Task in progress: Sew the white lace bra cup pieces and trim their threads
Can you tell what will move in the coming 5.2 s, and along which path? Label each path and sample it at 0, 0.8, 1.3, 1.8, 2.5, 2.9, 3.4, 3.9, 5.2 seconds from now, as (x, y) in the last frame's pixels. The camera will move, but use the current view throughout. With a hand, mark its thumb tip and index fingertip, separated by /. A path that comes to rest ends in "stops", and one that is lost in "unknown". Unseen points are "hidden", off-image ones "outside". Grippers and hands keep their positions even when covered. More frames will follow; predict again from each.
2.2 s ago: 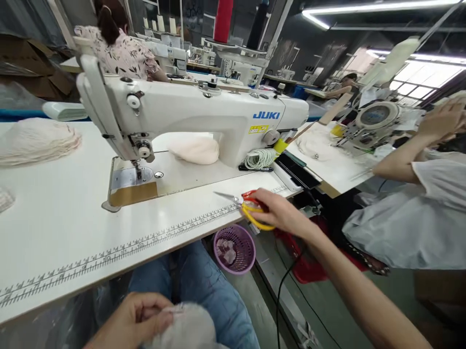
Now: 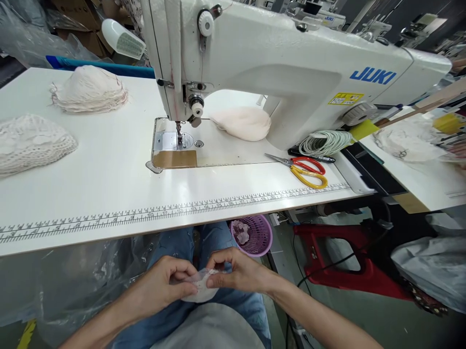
sewn white lace bra cup: (201, 287) (200, 288) (199, 295) (198, 297) (199, 300) (197, 300) (192, 298) (196, 295) (188, 300)
left hand: (199, 289)/(199, 293) (201, 291)/(195, 299) (200, 293)/(195, 303) (198, 296)/(193, 304) (189, 305)/(192, 308) (184, 313)/(187, 317) (177, 306)/(185, 311) (183, 311)/(188, 313) (185, 305)/(176, 316)
right hand: (205, 287)/(208, 282) (200, 295)/(209, 283) (206, 301)/(204, 293) (204, 294)/(208, 292) (206, 295)/(207, 292) (206, 294)/(207, 291) (209, 284)/(211, 287) (204, 286)/(208, 288) (199, 300)/(199, 294)

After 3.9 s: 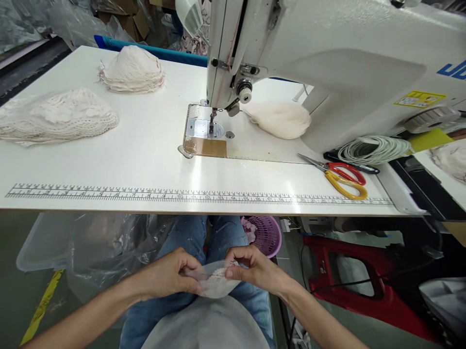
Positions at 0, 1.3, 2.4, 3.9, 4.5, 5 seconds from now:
red and yellow scissors: (338, 174) (338, 174) (338, 174) (340, 171) (303, 259) (261, 291)
sewn white lace bra cup: (215, 280) (207, 283) (211, 280) hidden (223, 281) (223, 287)
left hand: (202, 293)/(206, 296) (203, 287)/(193, 295) (221, 281)/(212, 285) unknown
right hand: (225, 274)/(226, 276) (222, 286)/(217, 281) (216, 282)/(216, 278) (358, 183)/(349, 177) (299, 266)/(296, 240) (259, 323)/(254, 279)

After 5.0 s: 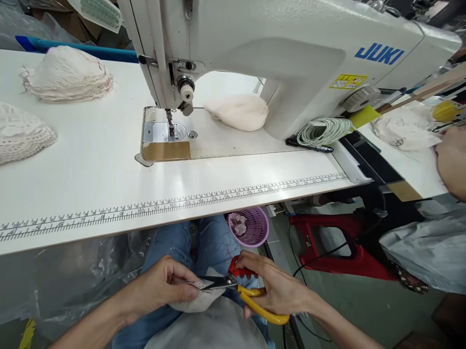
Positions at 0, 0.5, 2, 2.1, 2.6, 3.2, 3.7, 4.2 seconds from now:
red and yellow scissors: (242, 286) (239, 282) (237, 282) (236, 280) (253, 266) (284, 161) (288, 164) (288, 164)
sewn white lace bra cup: (200, 294) (198, 289) (195, 288) (195, 289) (195, 287) (180, 295) (173, 301) (182, 304)
left hand: (204, 294)/(206, 295) (205, 285)/(203, 290) (206, 279)/(197, 294) (206, 280)/(195, 295) (204, 278)/(203, 284) (182, 290)/(183, 292) (184, 290)/(184, 300) (190, 297)/(187, 296)
right hand: (241, 319)/(235, 275) (238, 311)/(234, 275) (232, 305)/(235, 279) (231, 304)/(235, 280) (248, 279)/(249, 263) (289, 165)/(291, 164) (178, 307)/(188, 286) (197, 284)/(194, 292)

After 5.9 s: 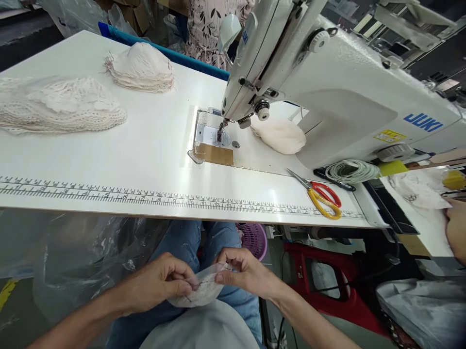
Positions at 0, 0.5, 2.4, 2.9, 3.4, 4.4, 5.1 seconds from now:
sewn white lace bra cup: (200, 288) (201, 281) (193, 287) (89, 116) (139, 63) stops
white lace piece: hidden hidden hidden hidden hidden (113, 129) (112, 119)
left hand: (193, 288)/(197, 294) (184, 292)/(188, 300) (191, 289)/(180, 295) outside/(65, 113) (115, 8)/(112, 9) (84, 105)/(91, 107) (45, 47)/(66, 81)
right hand: (216, 279)/(220, 275) (216, 269)/(226, 268) (199, 292)/(203, 284) outside/(115, 31) (159, 29)/(165, 33) (117, 92)/(123, 95) outside/(78, 62)

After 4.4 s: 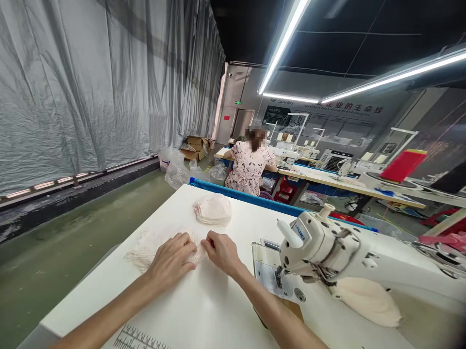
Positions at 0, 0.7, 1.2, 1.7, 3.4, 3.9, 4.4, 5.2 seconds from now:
white lace piece: (178, 244) (185, 243) (224, 313) hidden hidden (256, 314) stops
left hand: (190, 256)/(193, 257) (199, 244)/(196, 255) (270, 345)/outside unknown
right hand: (206, 241)/(211, 247) (207, 231)/(207, 247) (282, 340)/(268, 331) outside outside (365, 294)/(360, 293) outside unknown

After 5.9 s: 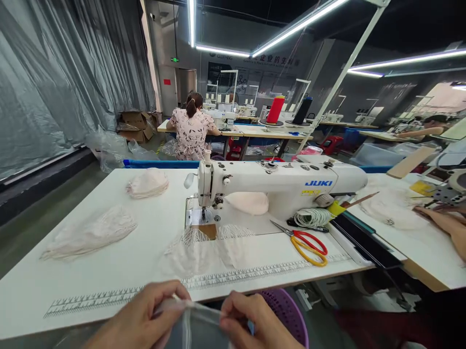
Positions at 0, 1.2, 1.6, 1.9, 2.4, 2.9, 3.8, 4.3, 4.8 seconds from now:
white lace piece: (183, 252) (183, 252) (183, 252) (183, 252) (183, 252) (183, 252) (183, 252) (183, 252) (198, 245)
white lace piece: (233, 244) (233, 244) (233, 244) (233, 244) (233, 244) (233, 244) (233, 244) (233, 244) (263, 240)
sheer mesh lining piece: (195, 327) hidden hidden hidden hidden (197, 259) (197, 259) (197, 259) (200, 254)
sheer mesh lining piece: hidden (256, 209) (302, 235) (291, 233) (358, 265) (307, 285) (280, 340) (242, 242) (262, 235)
right hand: (223, 320)/(228, 329) (265, 210)/(259, 211) (327, 221)/(313, 225) (354, 217)/(325, 227) (364, 226)/(351, 245) (305, 253)/(296, 240) (277, 307)/(283, 316) (253, 231)/(253, 230) (268, 229)/(268, 230)

